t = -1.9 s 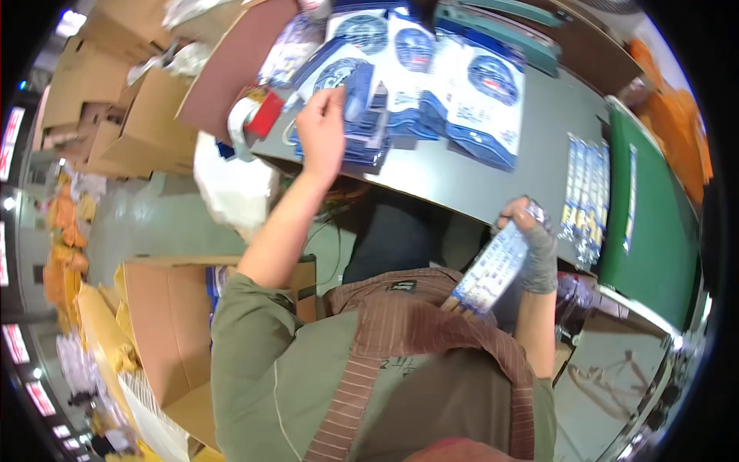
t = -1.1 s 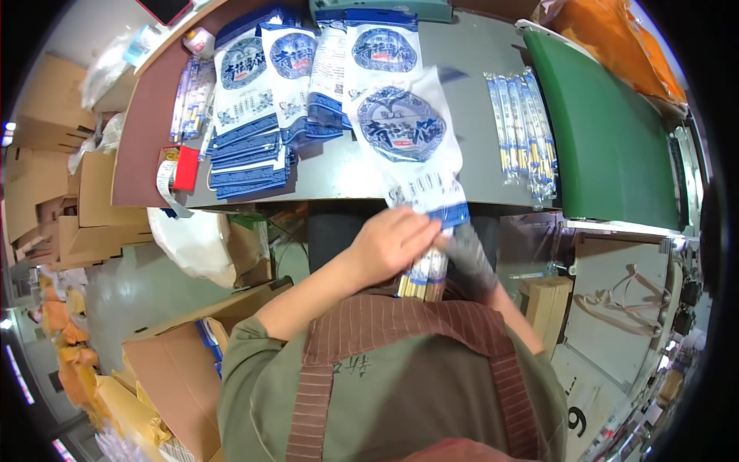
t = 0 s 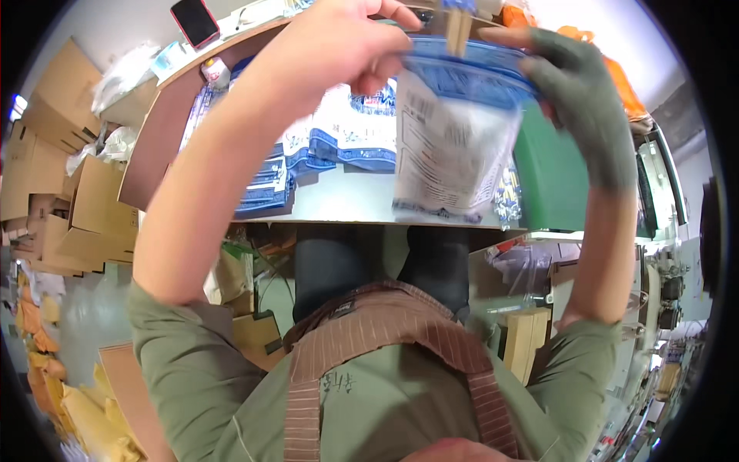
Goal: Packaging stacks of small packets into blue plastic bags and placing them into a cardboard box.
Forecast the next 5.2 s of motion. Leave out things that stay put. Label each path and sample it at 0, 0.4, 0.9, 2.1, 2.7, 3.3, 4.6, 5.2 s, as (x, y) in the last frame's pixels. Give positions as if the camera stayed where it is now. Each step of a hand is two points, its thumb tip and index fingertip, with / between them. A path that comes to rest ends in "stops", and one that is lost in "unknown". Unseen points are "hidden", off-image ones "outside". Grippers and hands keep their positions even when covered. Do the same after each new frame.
blue and white plastic bag: (453, 133) (409, 20) (374, 43) (364, 123) stops
blue and white plastic bag: (251, 111) (251, 111) (251, 111) (251, 111) (251, 111) (251, 111) (228, 126) (426, 147)
bundle of wrapped chopsticks: (506, 194) (506, 194) (506, 194) (473, 88) (439, 185) (344, 242) (376, 239) (444, 254)
left hand: (407, 39)/(409, 35) outside (342, 14)/(353, 9) (493, 132)/(445, 94) (445, 245)/(437, 173) (290, 188)/(291, 171) (251, 101)/(249, 124) (453, 192)/(437, 200)
right hand: (521, 61)/(493, 37) outside (412, 21)/(400, 15) (470, 124)/(469, 114) (430, 189)/(460, 141) (364, 200)/(359, 199) (387, 200)/(382, 197) (435, 209)/(436, 204)

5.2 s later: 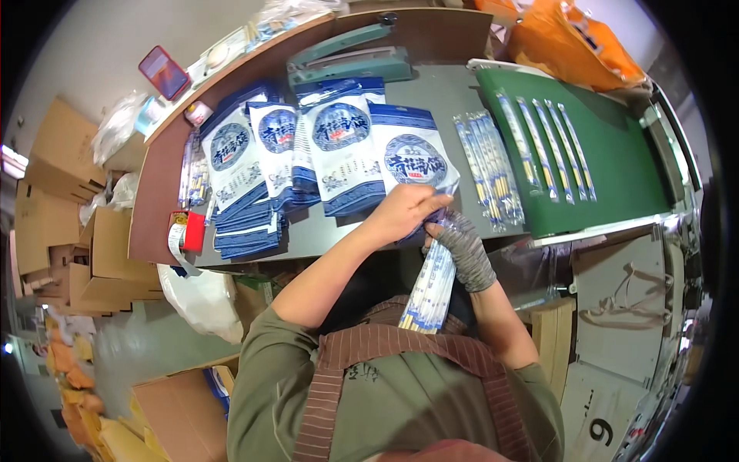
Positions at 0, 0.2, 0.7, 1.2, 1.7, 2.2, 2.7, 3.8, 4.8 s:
blue and white plastic bag: (412, 162) (416, 170) (412, 165) (421, 157) (413, 173) (415, 115) (422, 107) (356, 135) (356, 135)
bundle of wrapped chopsticks: (430, 286) (435, 286) (432, 275) (422, 290) (424, 270) hidden hidden hidden hidden
bundle of wrapped chopsticks: (490, 167) (490, 167) (490, 167) (490, 167) (490, 167) (490, 167) (490, 167) (467, 169) (447, 148)
left hand: (446, 207)/(431, 216) (429, 207)/(422, 210) (424, 233)/(431, 222) (429, 236)/(437, 224) (416, 227)/(429, 218) (420, 64)/(421, 56) (340, 59)/(356, 55) (476, 138)/(445, 129) (486, 200)/(453, 122)
right hand: (428, 227)/(431, 220) (438, 229)/(439, 229) (431, 223)/(430, 222) (420, 253)/(426, 234) (443, 231)/(465, 211) (446, 101)/(459, 76) (412, 29)/(417, 41) (498, 148)/(527, 150) (466, 170)/(491, 108)

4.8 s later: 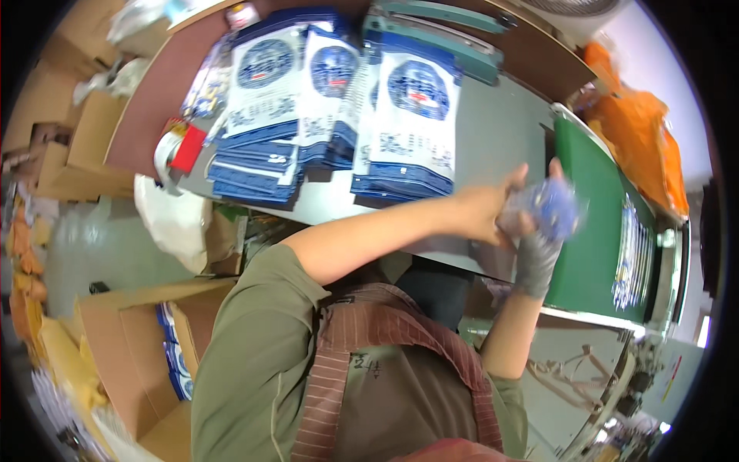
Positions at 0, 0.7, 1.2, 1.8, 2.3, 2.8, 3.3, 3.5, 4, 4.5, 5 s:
blue and white plastic bag: (263, 83) (258, 87) (223, 93) (509, 242) (505, 208) (521, 245) (535, 224) (545, 193) (465, 54) (440, 113) hidden
bundle of wrapped chopsticks: (543, 210) (397, 279) (408, 286) (440, 300) (422, 298) (475, 290) hidden hidden hidden hidden hidden
stack of filled blue and white bags: hidden hidden hidden hidden hidden hidden hidden hidden hidden (411, 134) (482, 164)
left hand: (522, 250)/(525, 157) (250, 148)/(253, 128) (245, 93)/(247, 88) (469, 242)/(476, 238) (467, 249)/(483, 240) (492, 275)/(513, 265) (602, 171)/(615, 166) (595, 192)/(592, 160) (392, 134)/(405, 120) (368, 172)/(376, 165) (449, 151)/(472, 151)
right hand: (535, 229)/(572, 172) (397, 223)/(392, 217) (416, 230)/(413, 224) (474, 265)/(476, 254) (447, 254)/(456, 244) (502, 275)/(526, 280) (574, 199)/(589, 174) (595, 168)/(599, 161) (514, 150)/(492, 107) (452, 189)/(442, 164) (528, 151)/(458, 138)

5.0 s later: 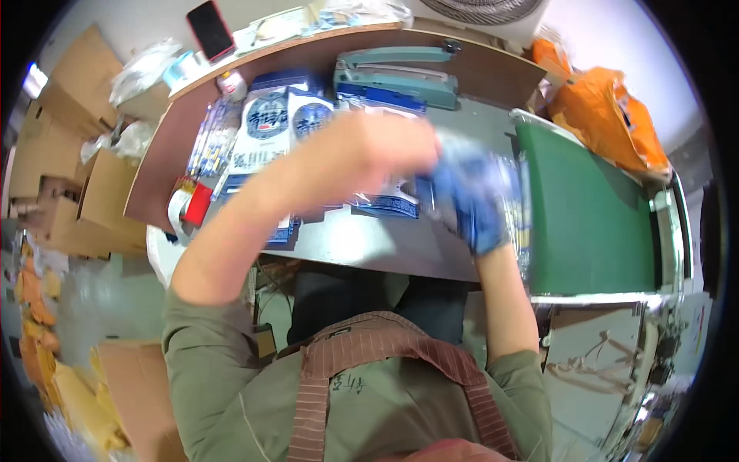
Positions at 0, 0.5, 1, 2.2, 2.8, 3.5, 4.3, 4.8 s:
stack of filled blue and white bags: (456, 185) (307, 282) (211, 378) (209, 385) (209, 385) hidden hidden hidden
blue and white plastic bag: hidden hidden hidden hidden (315, 369) (263, 148) (381, 123) (412, 149)
bundle of wrapped chopsticks: (516, 214) (516, 214) (516, 214) (516, 214) (516, 214) (487, 194) (479, 192) (466, 224)
left hand: (398, 176)/(416, 171) (215, 417)/(219, 373) (186, 395)/(193, 389) (365, 392)/(371, 389) (327, 343)/(330, 340) (347, 163)/(323, 161) (371, 170)/(381, 165) (409, 194)/(414, 188)
right hand: (484, 161)/(422, 166) (263, 329)/(258, 317) (179, 376)/(166, 344) (442, 245)/(455, 215) (446, 258)/(460, 235) (484, 192)/(519, 195) (465, 197)/(484, 162) (457, 235)/(461, 207)

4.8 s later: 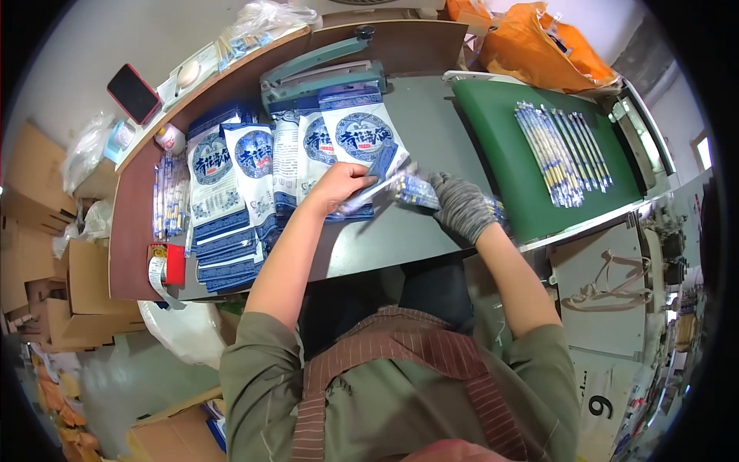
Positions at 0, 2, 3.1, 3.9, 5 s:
blue and white plastic bag: (363, 141) (439, 148) (377, 121) (329, 142) hidden
bundle of wrapped chopsticks: (439, 196) (446, 275) hidden hidden hidden
stack of filled blue and white bags: (320, 150) (320, 150) (320, 150) (330, 157) outside
left hand: (374, 185)/(377, 178) (413, 225)/(427, 214) (330, 56)/(338, 50) (320, 186)/(324, 171) outside
right hand: (434, 210)/(429, 181) (436, 229)/(427, 232) (434, 40)/(423, 36) (407, 169)/(396, 167) (179, 402)/(147, 368)

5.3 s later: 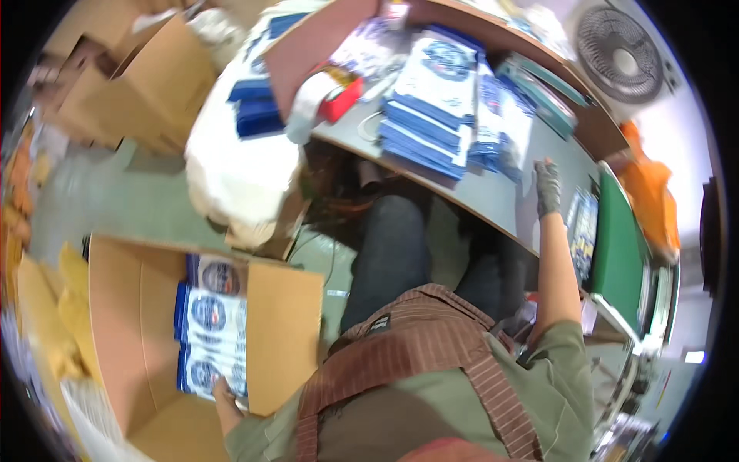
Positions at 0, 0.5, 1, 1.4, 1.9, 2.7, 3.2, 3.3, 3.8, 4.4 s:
stack of filled blue and white bags: (212, 370) (273, 373) (273, 373) (273, 373) (273, 373) hidden hidden hidden hidden hidden
bundle of wrapped chopsticks: (581, 231) (580, 231) (565, 219) (613, 193) (553, 251) (530, 246) (542, 262) (548, 267) (508, 278) (538, 267)
blue and white plastic bag: (439, 75) (439, 75) (439, 75) (439, 75) (439, 75) (444, 83) (490, 107) (508, 154) (511, 218) (529, 196)
left hand: (204, 361)/(213, 361) (193, 270)/(159, 248) (572, 204)/(559, 176) (605, 216)/(585, 164) (557, 275)/(558, 266) (419, 115)/(415, 109) (505, 149)/(494, 150) (527, 205)/(520, 205) (509, 216)/(512, 195) (503, 219)/(509, 214)
right hand: (529, 158)/(532, 152) (563, 198)/(583, 200) (572, 215)/(581, 225) (593, 188)/(587, 180) (586, 212)/(604, 189) (530, 207)/(520, 198) (547, 226)/(540, 216) (554, 232)/(547, 222) (516, 224)/(514, 212) (534, 222)/(524, 215)

